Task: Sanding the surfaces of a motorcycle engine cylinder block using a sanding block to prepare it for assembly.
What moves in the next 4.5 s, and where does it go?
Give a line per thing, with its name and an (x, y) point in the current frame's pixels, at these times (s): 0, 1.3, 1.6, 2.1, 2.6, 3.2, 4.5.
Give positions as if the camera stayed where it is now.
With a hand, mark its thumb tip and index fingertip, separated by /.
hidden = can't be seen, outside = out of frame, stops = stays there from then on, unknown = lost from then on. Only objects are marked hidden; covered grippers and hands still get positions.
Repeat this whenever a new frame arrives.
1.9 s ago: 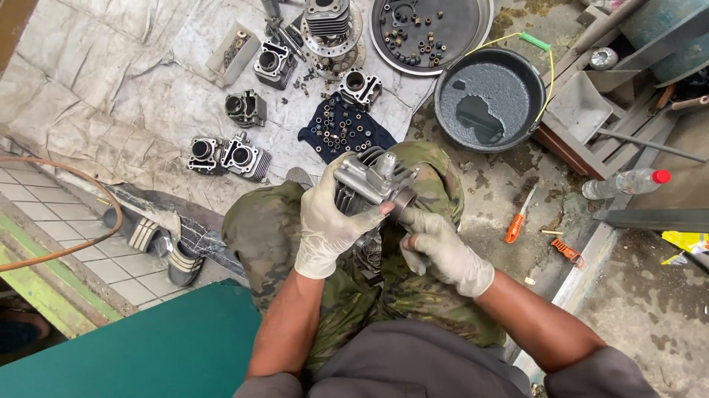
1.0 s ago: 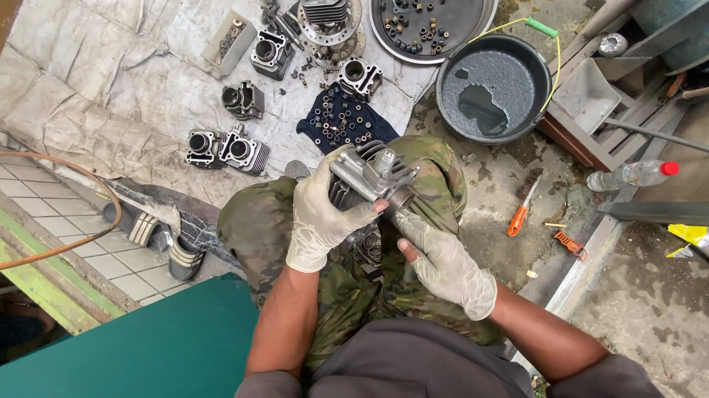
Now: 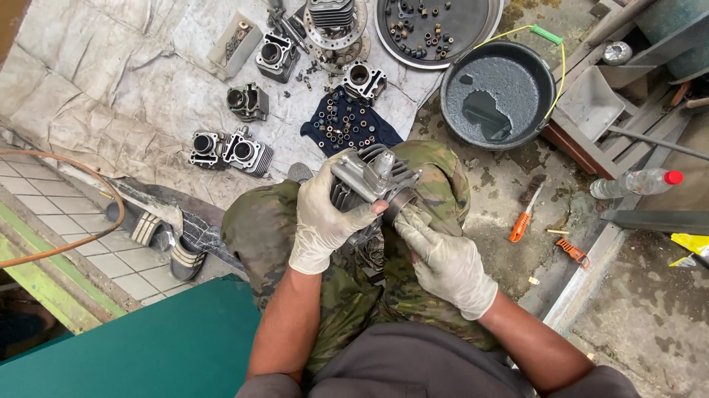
finned metal engine cylinder block: (374, 182) (384, 187) (388, 187) (384, 194) (384, 185) (379, 196) (379, 206)
left hand: (387, 201)/(355, 159) (399, 213)/(361, 162) (406, 221)/(366, 159) (395, 226)/(357, 167) (395, 221)/(361, 166) (397, 229)/(359, 174) (375, 224)/(327, 186)
right hand: (418, 248)/(396, 224) (429, 262)/(402, 209) (432, 249)/(405, 215) (465, 261)/(451, 247) (406, 263)/(389, 228) (411, 256)/(390, 221) (388, 238)/(387, 222)

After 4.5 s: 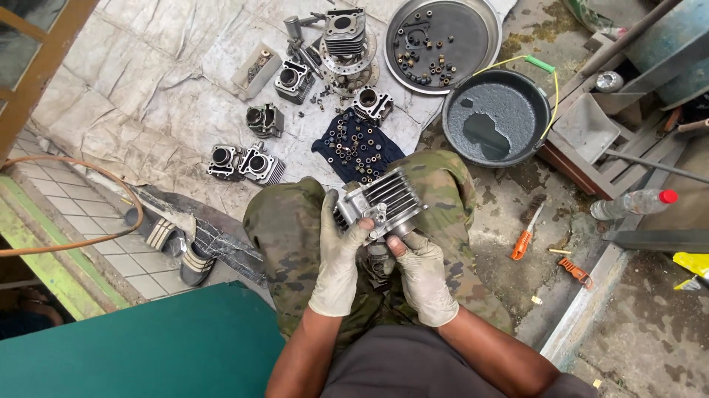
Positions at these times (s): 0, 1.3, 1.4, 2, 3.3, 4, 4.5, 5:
finned metal engine cylinder block: (379, 208) (268, 222) (272, 223) (277, 221) (264, 223) (257, 229) stops
small brown piece of sandpaper: hidden (343, 209) (325, 210) hidden hidden hidden (280, 233) hidden
left hand: (373, 219)/(332, 188) (281, 264)/(263, 163) (280, 264)/(274, 165) (293, 233)/(290, 177) (278, 227)/(290, 190) (276, 226)/(281, 189) (266, 229)/(274, 190) (268, 232)/(277, 194)
right hand: (386, 239)/(387, 225) (368, 229)/(346, 214) (349, 230)/(324, 213) (323, 223)/(319, 227) (324, 243)/(302, 240) (319, 247)/(292, 242) (332, 242)/(323, 238) (323, 245)/(286, 241)

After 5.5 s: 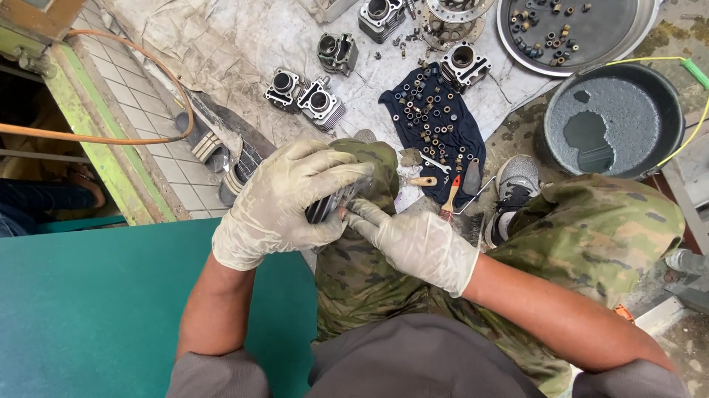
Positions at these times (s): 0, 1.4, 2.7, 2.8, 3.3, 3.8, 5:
left hand: (344, 202)/(367, 166) (347, 204)/(373, 170) (342, 206)/(363, 170) (338, 208)/(363, 171) (350, 202)/(368, 170) (344, 197)/(356, 167) (362, 240)/(361, 202)
right hand: (387, 226)/(344, 207) (394, 229)/(351, 213) (349, 230)/(337, 223) (347, 232)/(330, 219) (348, 220)/(341, 219) (374, 234)/(336, 202) (367, 197)/(349, 211)

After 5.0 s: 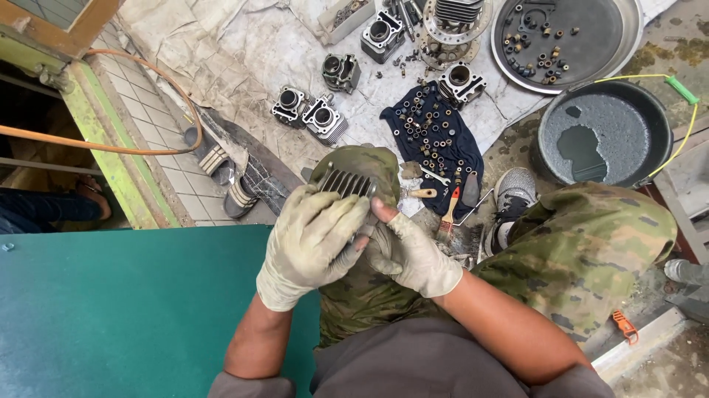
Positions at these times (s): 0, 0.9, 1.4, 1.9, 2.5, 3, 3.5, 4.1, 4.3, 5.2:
finned metal engine cylinder block: (347, 197) (458, 90) (436, 95) (418, 95) (409, 93) (429, 113) (426, 119) (418, 105) (412, 102) (402, 104)
left hand: (370, 238)/(369, 202) (414, 56)/(414, 67) (376, 78)/(411, 64) (368, 72)/(406, 50) (366, 87)/(398, 55) (375, 113)/(395, 91) (362, 110)/(389, 92) (355, 94)/(385, 76) (350, 93)/(380, 76) (351, 93)/(379, 73)
right hand: (373, 201)/(356, 216) (424, 128)/(448, 118) (451, 136)/(438, 108) (445, 146)/(426, 117) (449, 163)/(420, 120) (436, 143)/(418, 133) (420, 141)/(412, 117) (425, 139)/(412, 126) (427, 149)/(413, 118) (446, 135)/(439, 85)

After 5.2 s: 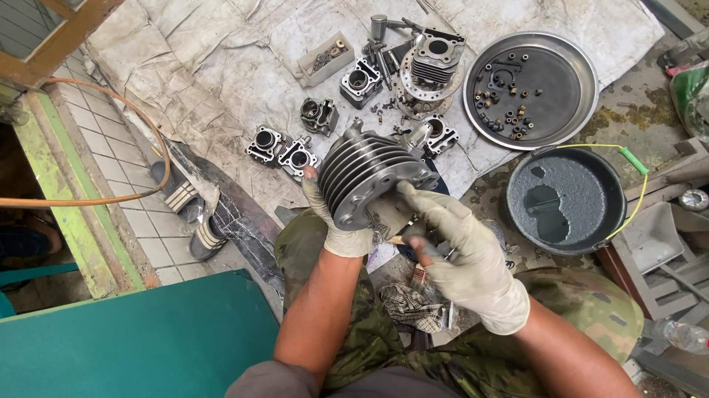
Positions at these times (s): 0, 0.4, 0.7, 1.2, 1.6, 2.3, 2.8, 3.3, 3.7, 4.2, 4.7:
finned metal engine cylinder block: (373, 178) (367, 177) (369, 178) (369, 176) (383, 182) (392, 187) (393, 186) (371, 180) (382, 185) (388, 186) (390, 186)
left hand: (322, 167)/(351, 145) (316, 170)/(344, 147) (315, 171)/(342, 148) (314, 171)/(342, 148) (324, 170)/(349, 152) (335, 173)/(358, 156) (332, 169)/(360, 153) (313, 168)/(341, 147) (321, 171)/(342, 155) (331, 171)/(354, 153) (336, 169)/(363, 150)
right hand: (413, 235)/(407, 189) (427, 214)/(426, 173) (414, 240)/(402, 218) (404, 239)/(373, 206) (413, 248)/(380, 212) (407, 241)/(394, 220) (401, 246)/(391, 212) (402, 234)/(387, 218) (404, 242)/(380, 216) (421, 242)/(390, 220) (414, 231)/(395, 221)

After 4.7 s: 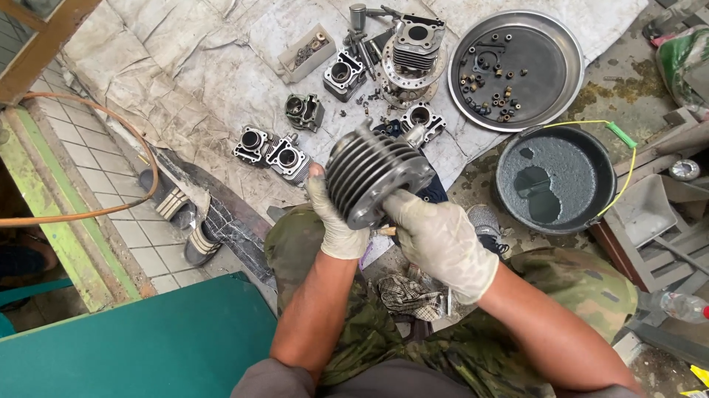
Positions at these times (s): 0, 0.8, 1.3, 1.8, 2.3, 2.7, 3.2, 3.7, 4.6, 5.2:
finned metal engine cylinder block: (377, 178) (380, 178) (355, 176) (359, 174) (367, 175) (370, 178) (378, 171) stops
left hand: (321, 165)/(348, 143) (319, 165)/(350, 143) (290, 144)/(321, 118) (284, 154)/(318, 124) (309, 172)/(331, 149) (325, 171)/(338, 152) (320, 162)/(342, 145) (322, 165)/(347, 147) (317, 161)/(336, 151) (325, 161)/(340, 164)
right hand: (403, 222)/(383, 213) (403, 221)/(380, 209) (517, 169)/(503, 166) (494, 179)/(495, 167) (409, 212)/(382, 192) (402, 227)/(382, 207) (411, 220)/(383, 193) (403, 224)/(384, 199) (412, 220)/(385, 198) (405, 215)/(382, 193)

